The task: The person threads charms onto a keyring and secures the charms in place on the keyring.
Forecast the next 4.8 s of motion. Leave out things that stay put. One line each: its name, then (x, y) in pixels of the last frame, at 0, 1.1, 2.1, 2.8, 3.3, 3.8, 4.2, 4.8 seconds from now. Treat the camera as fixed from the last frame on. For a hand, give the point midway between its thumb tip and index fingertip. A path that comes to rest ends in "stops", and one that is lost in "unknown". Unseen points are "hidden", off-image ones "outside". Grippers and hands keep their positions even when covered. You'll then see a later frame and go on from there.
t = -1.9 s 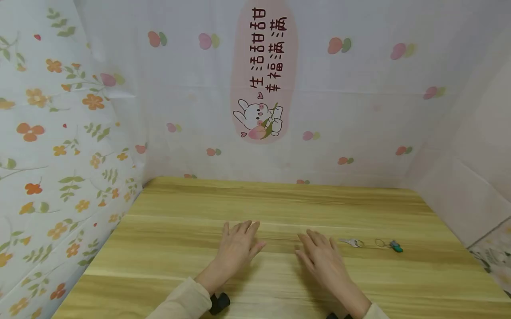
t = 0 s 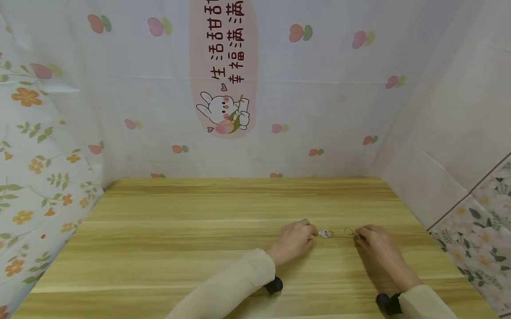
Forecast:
silver key with small ring: (324, 234) (326, 234) (327, 234) (325, 236) (324, 236) (316, 239) (304, 242) (294, 245)
teal charm with keyring: (354, 233) (347, 232) hidden (346, 238) (349, 246) (332, 247) (313, 250) (298, 252)
left hand: (318, 238) (332, 238) (333, 238) (329, 239) (328, 239) (320, 237) (307, 237) (298, 240)
right hand: (361, 237) (355, 239) (355, 240) (350, 239) (348, 237) (335, 235) (318, 238) (307, 239)

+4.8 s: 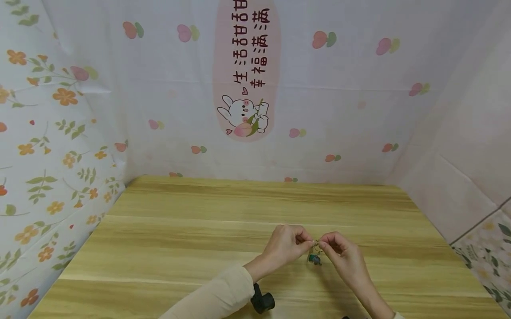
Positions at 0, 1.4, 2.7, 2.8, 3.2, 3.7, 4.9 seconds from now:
silver key with small ring: (311, 250) (292, 253) (277, 258) (277, 258) (277, 258) (277, 261) (278, 265)
teal charm with keyring: (315, 257) (300, 258) (286, 254) (286, 254) (286, 256) (287, 257) (285, 261)
left hand: (315, 245) (296, 245) (281, 253) (281, 254) (280, 256) (282, 259) (280, 264)
right hand: (324, 245) (306, 245) (287, 253) stops

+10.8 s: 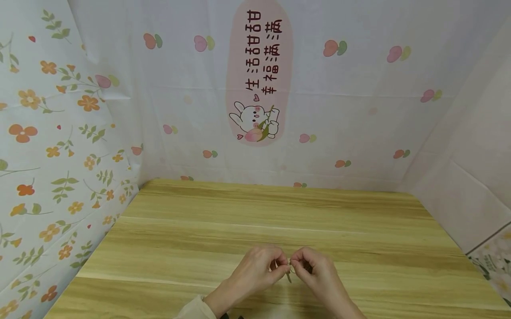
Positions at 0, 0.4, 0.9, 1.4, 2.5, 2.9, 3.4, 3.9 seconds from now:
silver key with small ring: (288, 274) (288, 271) (288, 269) (285, 261) (271, 256) (267, 257) (266, 262) (268, 262)
left hand: (290, 272) (291, 270) (291, 266) (287, 253) (274, 254) (273, 257) (271, 262) (268, 261)

